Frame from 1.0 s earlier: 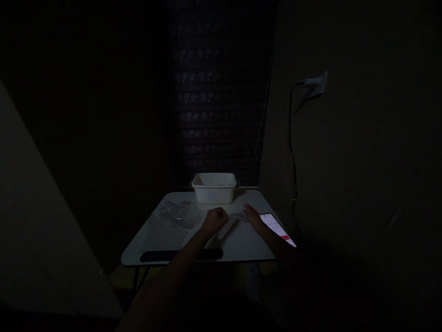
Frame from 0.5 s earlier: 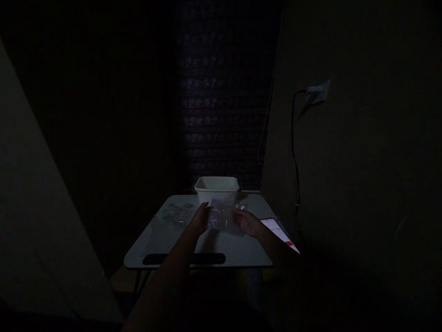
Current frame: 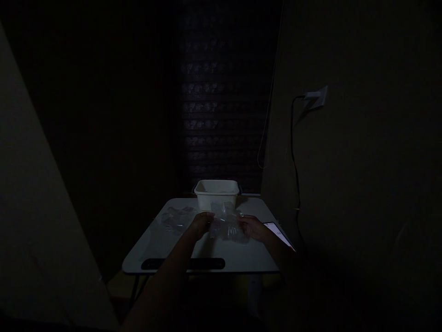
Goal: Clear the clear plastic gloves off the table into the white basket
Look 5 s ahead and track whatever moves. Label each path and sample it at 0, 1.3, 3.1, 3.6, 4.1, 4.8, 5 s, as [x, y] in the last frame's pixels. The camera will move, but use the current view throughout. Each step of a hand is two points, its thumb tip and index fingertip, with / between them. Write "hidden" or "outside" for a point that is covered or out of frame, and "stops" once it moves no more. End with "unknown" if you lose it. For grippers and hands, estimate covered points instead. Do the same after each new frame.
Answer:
clear plastic glove: [226, 225] [228, 228] [227, 237] [228, 236] [228, 236] [225, 236] [223, 237]
right hand: [238, 219]/[239, 219] [241, 219]/[241, 216] [235, 248]/[238, 232] [240, 245]/[241, 230] [246, 233]/[241, 228] [241, 233]/[233, 223] [236, 235]/[230, 226]

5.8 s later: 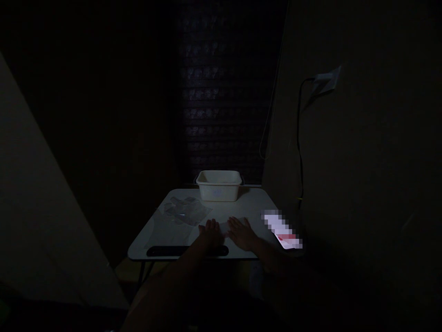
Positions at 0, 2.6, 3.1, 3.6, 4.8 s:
clear plastic glove: [224, 228] [237, 227] [230, 216] [230, 218] [229, 211]
right hand: [228, 233]/[226, 222] [245, 222]/[245, 219] [239, 213]/[238, 221] [234, 211]/[234, 212] [233, 211]/[231, 208]

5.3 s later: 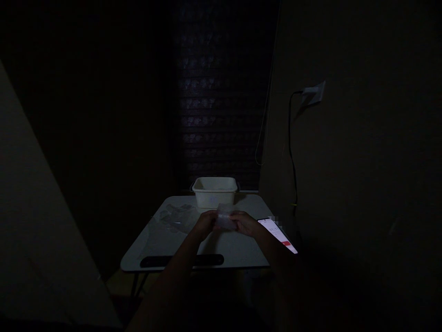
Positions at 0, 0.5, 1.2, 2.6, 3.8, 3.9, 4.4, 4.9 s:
clear plastic glove: [224, 219] [225, 218] hidden [221, 242] [226, 239] [228, 242] [236, 252] [218, 228]

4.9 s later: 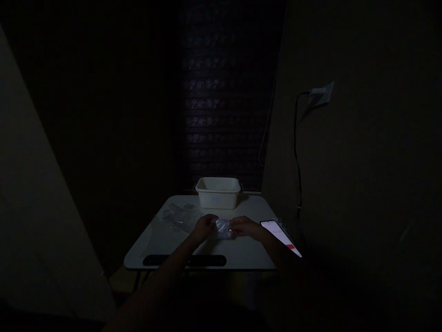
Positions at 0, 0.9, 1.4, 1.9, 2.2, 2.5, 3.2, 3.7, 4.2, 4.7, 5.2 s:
clear plastic glove: [222, 229] [235, 203] [228, 180] [202, 192] [204, 189] [204, 189] hidden hidden hidden hidden hidden
clear plastic glove: [182, 217] [182, 217] [182, 217] [182, 217] [182, 217] [182, 217] [182, 217] [183, 213] [182, 214] [211, 227] [229, 236]
left hand: [213, 226]/[219, 220] [203, 201]/[207, 192] [206, 203]/[208, 200] [202, 214]/[204, 214] [203, 213]/[204, 212] [205, 204]/[206, 203] [184, 203]/[187, 199] [173, 224]/[172, 224] [171, 233]/[172, 230] [185, 229]/[185, 229] [218, 243]/[213, 236]
right hand: [230, 226]/[228, 225] [240, 206]/[239, 207] [235, 185]/[231, 181] [208, 197]/[203, 193] [215, 191]/[211, 189] [233, 189]/[230, 191] [233, 193]/[231, 192] [211, 216]/[212, 217] [210, 218]/[207, 216] [239, 228]/[238, 229] [244, 232]/[239, 232]

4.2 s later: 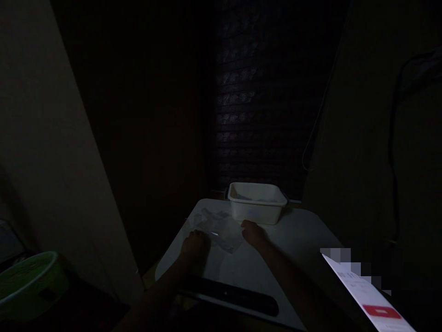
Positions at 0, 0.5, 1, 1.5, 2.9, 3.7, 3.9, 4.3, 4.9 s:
clear plastic glove: [219, 231] [254, 250] [278, 268] [279, 264] [265, 256] [267, 260] [267, 260] [267, 262] [263, 251]
left hand: [202, 244]/[203, 240] [219, 244]/[218, 242] [262, 273]/[253, 259] [258, 277]/[254, 257] [244, 247]/[243, 244] [241, 236]/[242, 237] [244, 231]/[244, 230] unknown
right hand: [246, 231]/[242, 228] [288, 253]/[285, 252] [299, 263]/[289, 259] [307, 251]/[303, 251] unknown

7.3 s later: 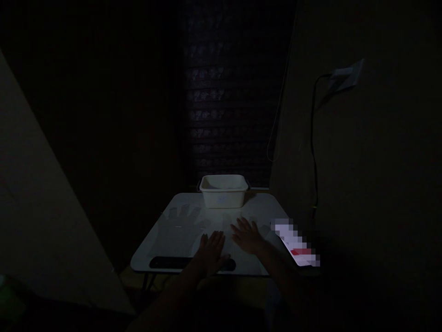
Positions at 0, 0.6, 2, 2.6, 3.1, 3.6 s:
clear plastic glove: [233, 239] [233, 241] [246, 241] [247, 240] [249, 239] [251, 241]
left hand: [229, 258]/[226, 238] [226, 286]/[227, 247] [232, 240]/[232, 229] [238, 239]/[233, 227] [244, 236]/[237, 224] [247, 239]/[245, 228]
right hand: [233, 236]/[231, 226] [234, 233]/[233, 223] [268, 226]/[267, 228] [263, 224]/[261, 223] [255, 220]/[253, 213] unknown

